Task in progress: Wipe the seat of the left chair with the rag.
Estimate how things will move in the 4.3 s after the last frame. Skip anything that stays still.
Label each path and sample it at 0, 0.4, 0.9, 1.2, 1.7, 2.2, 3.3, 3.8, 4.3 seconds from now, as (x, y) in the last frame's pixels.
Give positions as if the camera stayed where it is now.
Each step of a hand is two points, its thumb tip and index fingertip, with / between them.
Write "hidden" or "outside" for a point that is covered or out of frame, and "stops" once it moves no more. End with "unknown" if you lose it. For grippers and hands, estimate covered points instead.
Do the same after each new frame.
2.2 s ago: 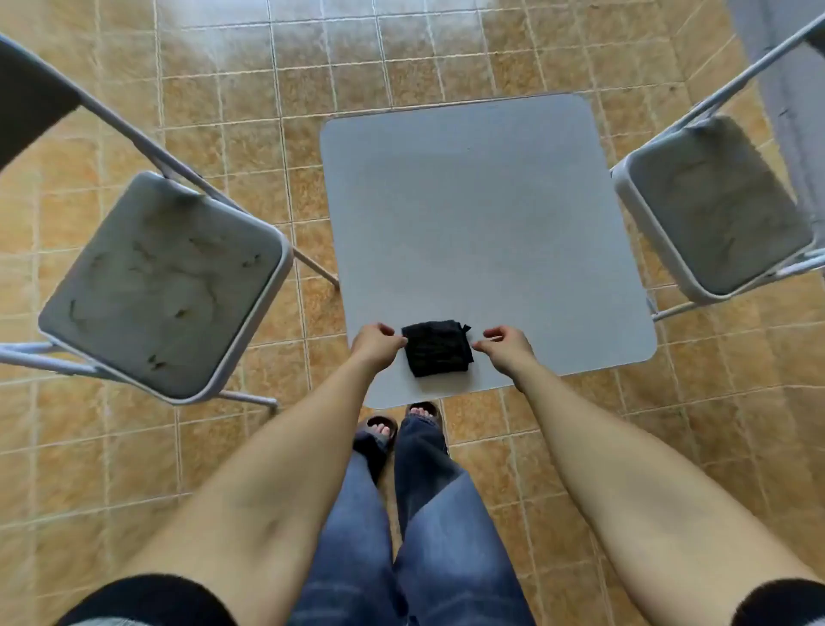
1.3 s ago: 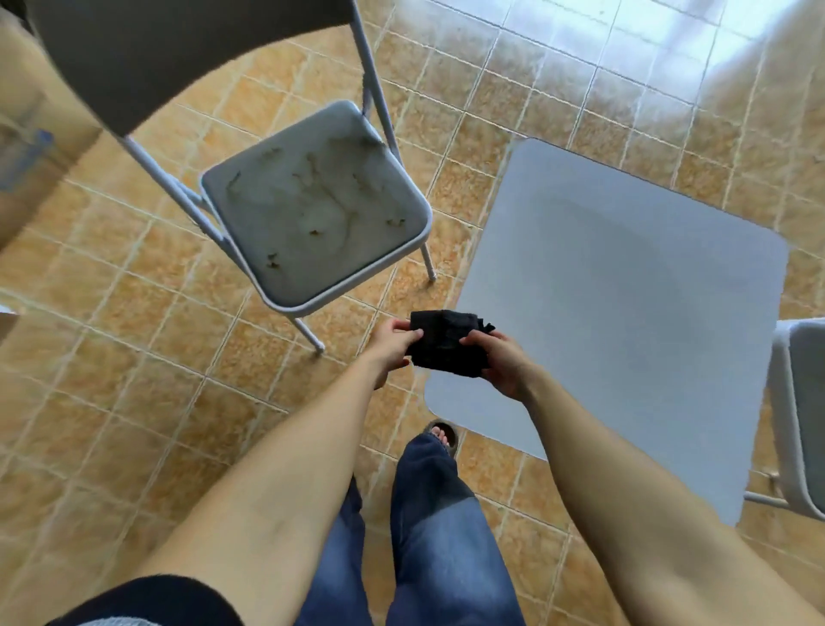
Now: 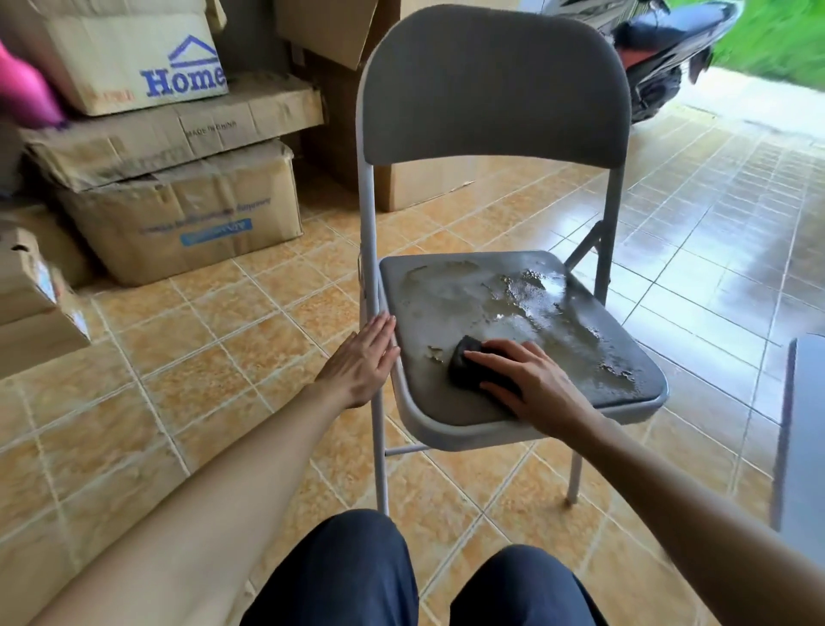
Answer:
black rag: (477, 365) (420, 344) (470, 329) (460, 363) (411, 324) (426, 279) (473, 306) (484, 255) (408, 267)
left hand: (396, 345)/(391, 315) (393, 340)/(391, 311) (392, 340)/(388, 311) (392, 339)/(389, 308) (391, 332)/(384, 303) (392, 331)/(384, 303) (394, 331)/(385, 303) (399, 327)/(387, 297) (400, 326)/(387, 297)
right hand: (483, 382)/(469, 354) (420, 353)/(416, 331) (461, 339)/(460, 321) (465, 379)/(458, 353) (422, 337)/(416, 313) (430, 282)/(433, 269) (470, 325)/(464, 291) (489, 263)/(483, 245) (404, 281)/(397, 257)

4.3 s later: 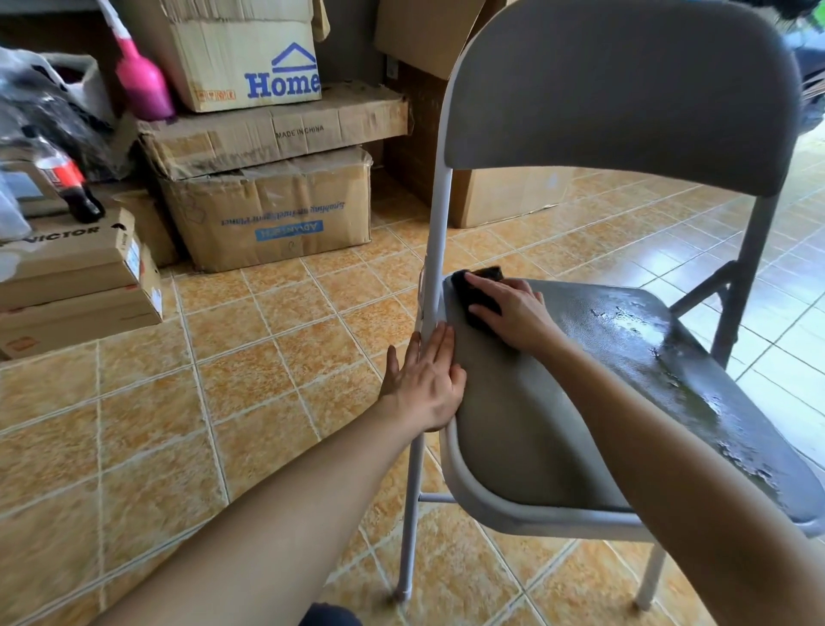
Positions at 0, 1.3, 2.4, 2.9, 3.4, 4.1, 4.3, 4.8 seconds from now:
black rag: (477, 292) (564, 314) (759, 456) (704, 436) (569, 382) (612, 329) (669, 318) (610, 299)
left hand: (458, 361)/(448, 324) (455, 360)/(446, 323) (536, 392)/(517, 348) (527, 345)/(508, 308) (513, 343)/(499, 308) stops
right hand: (470, 307)/(465, 279) (576, 331)/(563, 303) (776, 489)/(765, 439) (724, 470)/(696, 416) (606, 407)/(580, 364) (628, 343)/(604, 313) (682, 326)/(675, 312) (632, 310)/(620, 288)

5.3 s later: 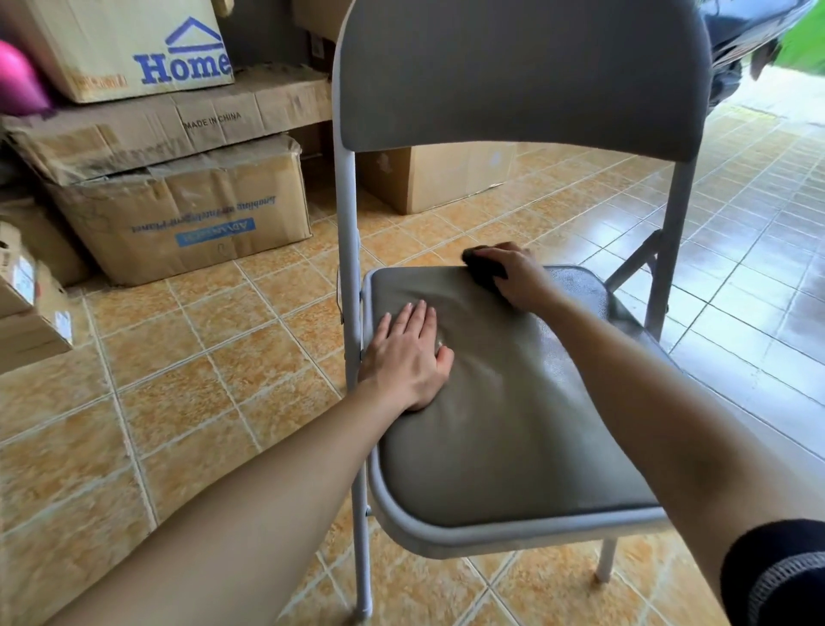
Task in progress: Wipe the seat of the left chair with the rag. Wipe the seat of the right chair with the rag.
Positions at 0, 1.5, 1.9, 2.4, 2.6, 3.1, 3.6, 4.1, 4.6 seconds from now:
black rag: (483, 266) outside hidden hidden hidden hidden hidden hidden hidden
left hand: (443, 338)/(430, 299) (707, 266)/(642, 314) unknown
right hand: (497, 277)/(476, 256) outside unknown

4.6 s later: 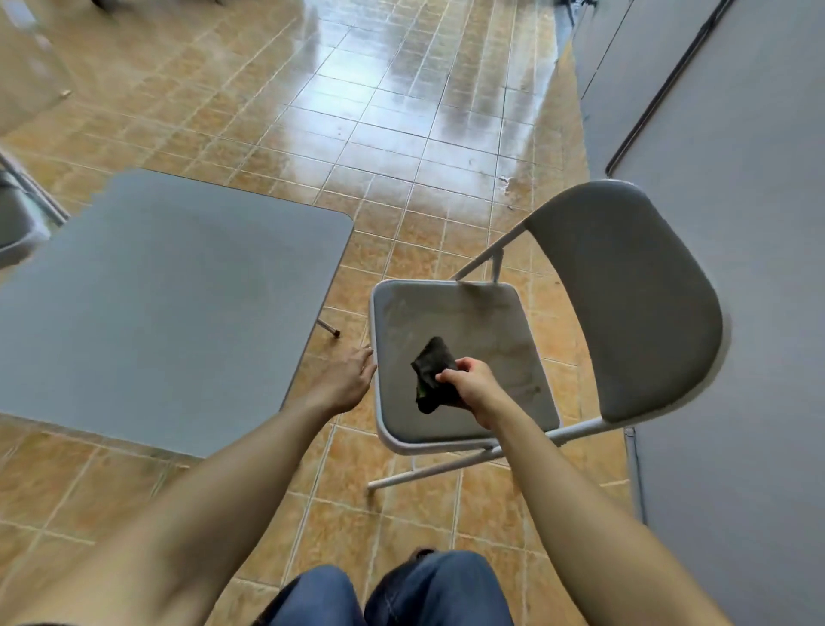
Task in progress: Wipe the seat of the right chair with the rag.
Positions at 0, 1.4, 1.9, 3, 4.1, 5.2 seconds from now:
black rag: (436, 374) (413, 373) (458, 347) (459, 306) (386, 315) (467, 379)
left hand: (376, 361)/(371, 346) (376, 356)/(370, 330) (378, 336)/(372, 312) (376, 336)/(372, 312) (372, 335)/(370, 311) (370, 355)/(363, 328)
right hand: (439, 380)/(441, 373) (411, 382)/(409, 363) (451, 353)/(453, 336) (466, 311)/(468, 299) (391, 324)/(384, 310) (471, 378)/(470, 367)

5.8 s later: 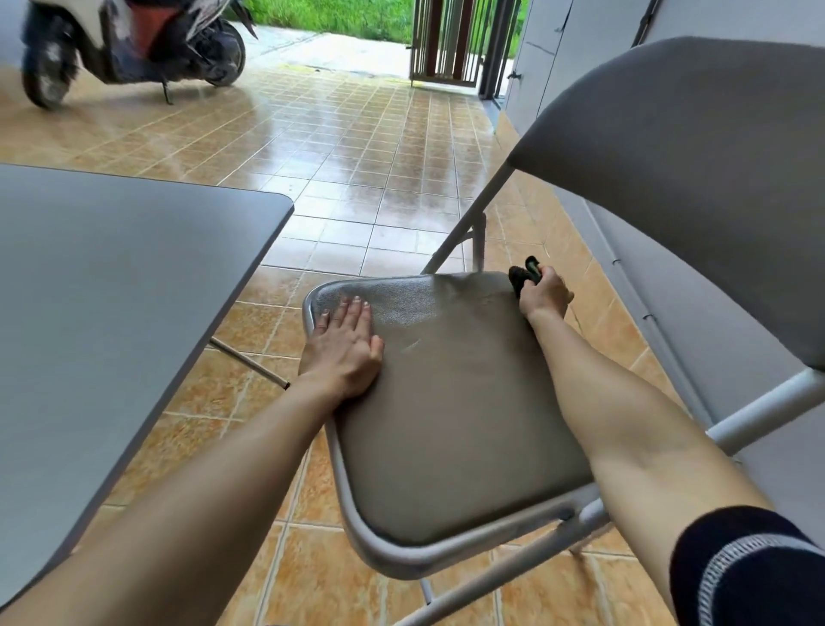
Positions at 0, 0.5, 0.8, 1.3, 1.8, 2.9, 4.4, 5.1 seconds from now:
black rag: (525, 276) (450, 286) (485, 281) (537, 309) (536, 337) (604, 388) (445, 561) (439, 430)
left hand: (375, 331)/(363, 297) (374, 333)/(364, 298) (372, 333)/(360, 299) (372, 332)/(360, 299) (370, 335)/(359, 302) (371, 334)/(359, 302) (331, 396)/(325, 354) (401, 389)/(408, 395)
right hand: (533, 283)/(537, 271) (479, 295)/(459, 277) (491, 290)/(479, 274) (548, 322)/(534, 301) (565, 346)/(544, 322) (623, 400)/(630, 376) (459, 599)/(429, 602) (461, 416)/(437, 419)

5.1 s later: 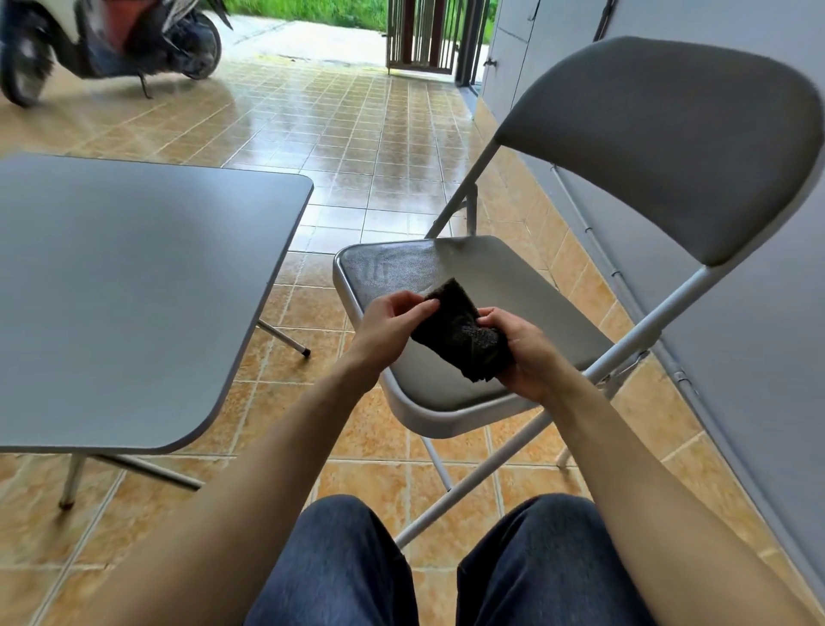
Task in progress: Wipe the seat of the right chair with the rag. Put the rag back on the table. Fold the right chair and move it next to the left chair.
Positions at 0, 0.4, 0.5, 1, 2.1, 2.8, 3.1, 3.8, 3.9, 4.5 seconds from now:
black rag: (460, 332) (415, 289) (369, 265) (140, 295) (119, 333) stops
gray padded folding chair: (509, 323) (509, 323) (509, 323) (509, 323) (509, 323) (499, 291) (508, 285) (470, 281) (460, 280) (445, 276)
left hand: (433, 299)/(437, 306) (365, 255)/(371, 266) (321, 236)/(326, 246) (89, 270)/(83, 271) (285, 92)/(309, 141) (661, 202)/(625, 256) (738, 119)/(733, 185) (706, 151)/(724, 177) (679, 159)/(708, 172) (651, 152)/(649, 201)
right hand: (476, 318)/(459, 322) (436, 289)/(438, 276) (395, 269)/(399, 259) (168, 290)/(183, 266) (415, 119)/(419, 126) (680, 30)/(666, 50) (654, 58)/(643, 86) (648, 67)/(649, 62) (637, 68)/(641, 63) (609, 65)/(614, 85)

